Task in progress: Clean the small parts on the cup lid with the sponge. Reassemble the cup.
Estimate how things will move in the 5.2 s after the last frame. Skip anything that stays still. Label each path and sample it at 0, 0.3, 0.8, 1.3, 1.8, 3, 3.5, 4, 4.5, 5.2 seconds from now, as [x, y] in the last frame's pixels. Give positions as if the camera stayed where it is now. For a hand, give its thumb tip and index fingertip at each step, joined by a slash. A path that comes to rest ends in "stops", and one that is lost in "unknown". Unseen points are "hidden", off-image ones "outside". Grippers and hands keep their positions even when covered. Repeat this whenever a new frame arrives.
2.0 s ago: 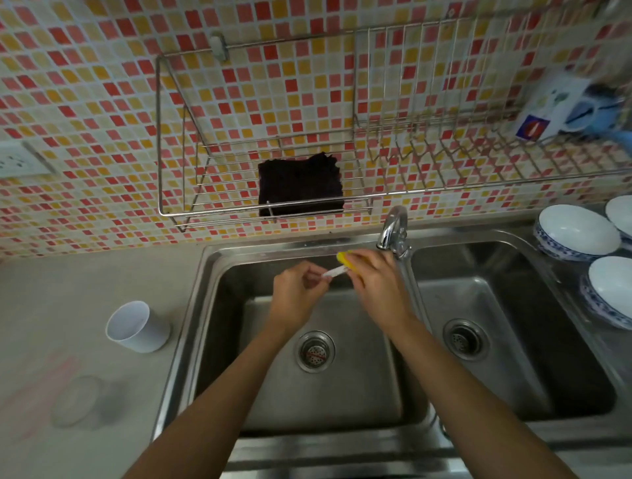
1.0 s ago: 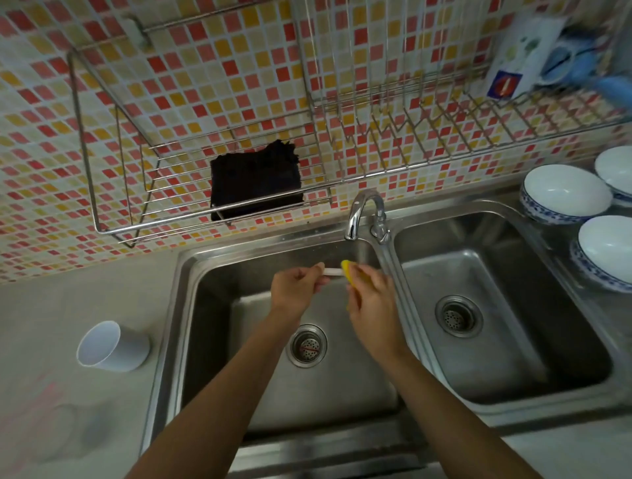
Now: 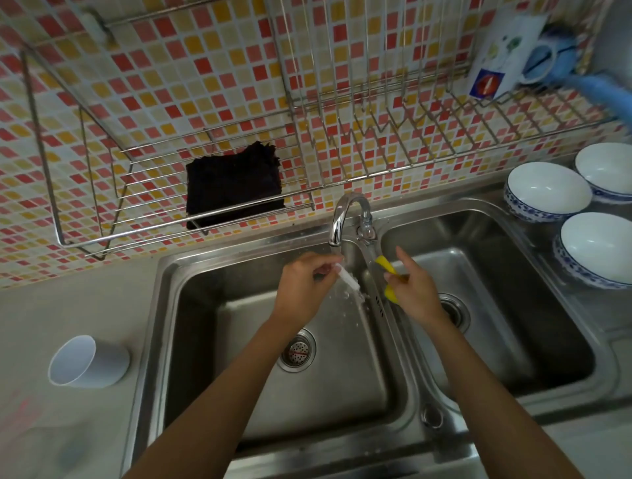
yellow and green sponge: [388, 278] [396, 300] [358, 301] [348, 292] [363, 267] [312, 335] [104, 168] [120, 204] [134, 211] [134, 211]
small white stick part: [347, 277] [344, 275] [313, 284] [286, 304] [291, 305] [230, 340] [122, 329] [1, 374] [48, 376] hidden
left hand: [336, 270]/[342, 258] [338, 267]/[340, 255] [304, 278]/[304, 266] [275, 296]/[274, 287] [279, 298]/[278, 288] [221, 336]/[222, 333] [101, 320]/[102, 314] outside/[3, 353] [38, 370]/[48, 361] outside
right hand: [388, 273]/[398, 246] [399, 290]/[402, 269] [344, 284]/[341, 272] [337, 264]/[326, 271] [351, 247]/[345, 248] [293, 339]/[302, 316] [61, 171]/[84, 160] [80, 209]/[95, 202] [82, 389]/[96, 345] [70, 409]/[97, 350]

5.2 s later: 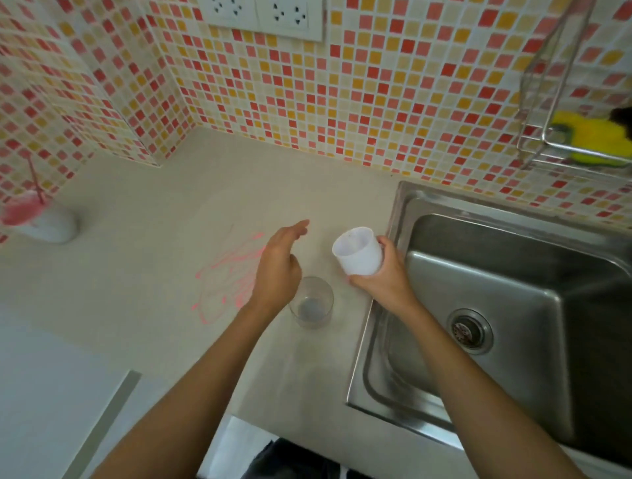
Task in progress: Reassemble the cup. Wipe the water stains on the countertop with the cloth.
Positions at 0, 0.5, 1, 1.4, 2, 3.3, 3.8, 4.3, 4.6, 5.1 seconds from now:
white cup-shaped lid: [358, 252] [359, 278] [316, 263] [317, 264] [323, 270] [323, 270] [323, 270] [322, 265] [333, 255] [188, 197]
clear plastic cup: [312, 301] [311, 290] [309, 283] [308, 286] hidden hidden hidden hidden hidden hidden
black cloth: [622, 119] [622, 119] [622, 119] [622, 119] [622, 119] outside outside [349, 346] [346, 335] [287, 322]
left hand: [281, 263]/[302, 224] [320, 315]/[300, 275] [334, 296]/[313, 251] [335, 286]/[318, 252] [288, 281]/[268, 241] outside/[626, 104] [410, 240]/[380, 185] [335, 295]/[308, 236] [335, 281]/[326, 237] [209, 222]/[176, 183]
right hand: [345, 278]/[372, 240] [365, 307]/[363, 256] [314, 280]/[302, 230] [305, 259]/[314, 226] [363, 243]/[375, 219] outside outside [313, 343]/[322, 338] [323, 330]/[336, 307] [254, 317]/[268, 288]

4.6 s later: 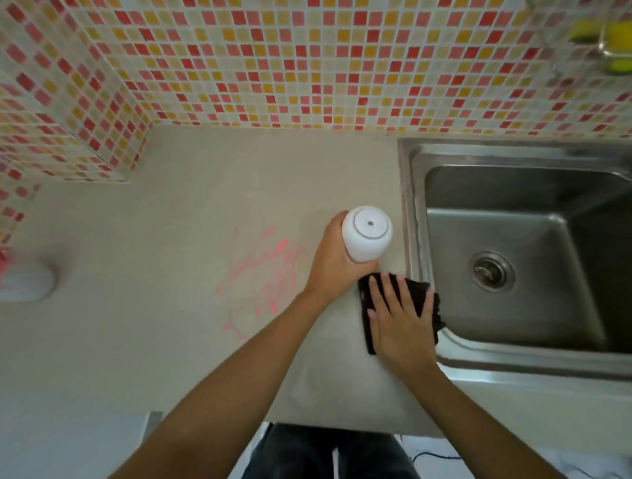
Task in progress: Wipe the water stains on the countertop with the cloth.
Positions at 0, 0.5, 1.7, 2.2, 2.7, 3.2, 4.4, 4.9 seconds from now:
white cup-shaped lid: [366, 233] [192, 209] [138, 192] [176, 186] [182, 183] [174, 177] [258, 177] [270, 191]
black cloth: [400, 311] [336, 315] [294, 234] [313, 160] [286, 302] [235, 280] [364, 237] [350, 283]
left hand: [379, 260]/[356, 215] [226, 230]/[172, 195] [165, 212]/[119, 175] [200, 209]/[160, 169] [203, 205]/[166, 167] [199, 197]/[157, 161] [281, 195]/[242, 162] [294, 213]/[255, 179]
right hand: [373, 313]/[377, 285] [298, 320]/[303, 285] [270, 230]/[281, 207] [287, 153]/[300, 138] [257, 302]/[271, 273] [199, 284]/[203, 256] [336, 235]/[347, 211] [319, 280]/[331, 253]

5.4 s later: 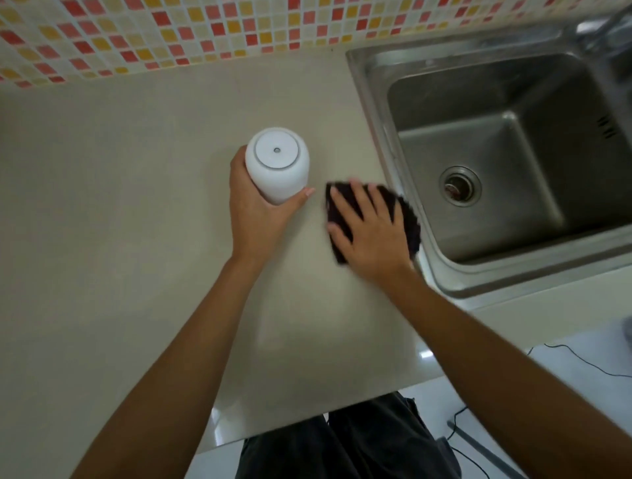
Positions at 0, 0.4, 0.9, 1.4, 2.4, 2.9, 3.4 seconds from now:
black cloth: [372, 222] [382, 249] [375, 275] [412, 272] outside outside outside
left hand: [313, 186]/[254, 144] [314, 195]/[254, 148] [368, 293]/[346, 304] [370, 260]/[361, 265] outside outside outside
right hand: [333, 227]/[337, 193] [345, 256]/[346, 217] [360, 255]/[357, 226] [405, 230]/[408, 232] outside outside outside

